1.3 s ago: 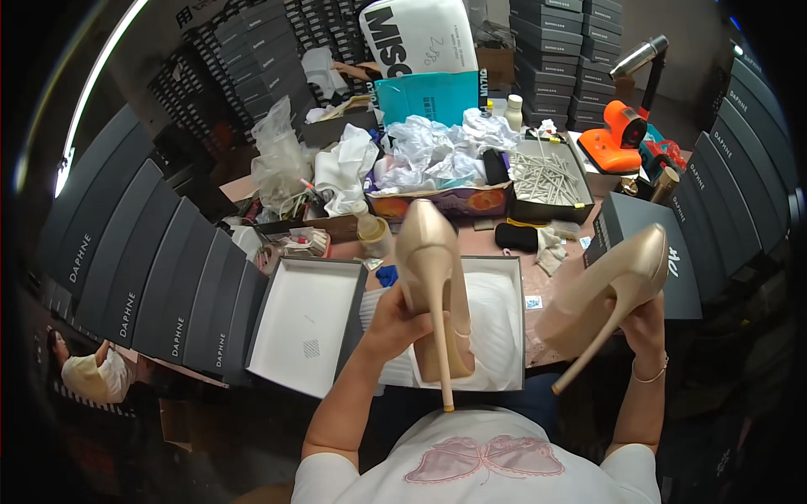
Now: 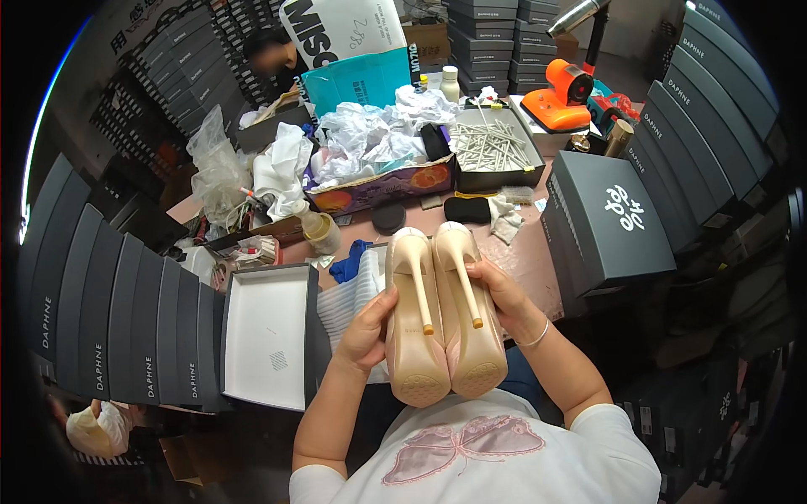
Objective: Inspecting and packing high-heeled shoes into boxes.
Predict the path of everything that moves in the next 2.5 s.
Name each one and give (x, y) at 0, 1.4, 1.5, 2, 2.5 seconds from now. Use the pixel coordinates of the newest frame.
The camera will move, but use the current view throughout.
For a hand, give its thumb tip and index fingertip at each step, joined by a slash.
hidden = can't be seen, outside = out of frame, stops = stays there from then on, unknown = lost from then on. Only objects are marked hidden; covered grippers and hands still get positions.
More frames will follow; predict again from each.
beige high-heeled shoe: (415, 318) (504, 276) (484, 280) (518, 253) (539, 246)
beige high-heeled shoe: (468, 311) (525, 248) (529, 242) (529, 242) hidden
white cloth dust bag: (409, 304) (409, 304) (409, 304) (435, 298) (415, 167)
translucent ribbed foam wrapping sheet: (353, 309) (406, 304) (390, 314) (424, 308) (424, 308)
left hand: (391, 287)/(416, 283) (439, 362)/(424, 339) (483, 338)/(466, 303) (417, 311)/(416, 300) (400, 226)/(407, 211)
right hand: (465, 268)/(448, 249) (555, 338)/(501, 300) (544, 346)/(481, 305) (533, 282)/(518, 260) (567, 289)/(533, 258)

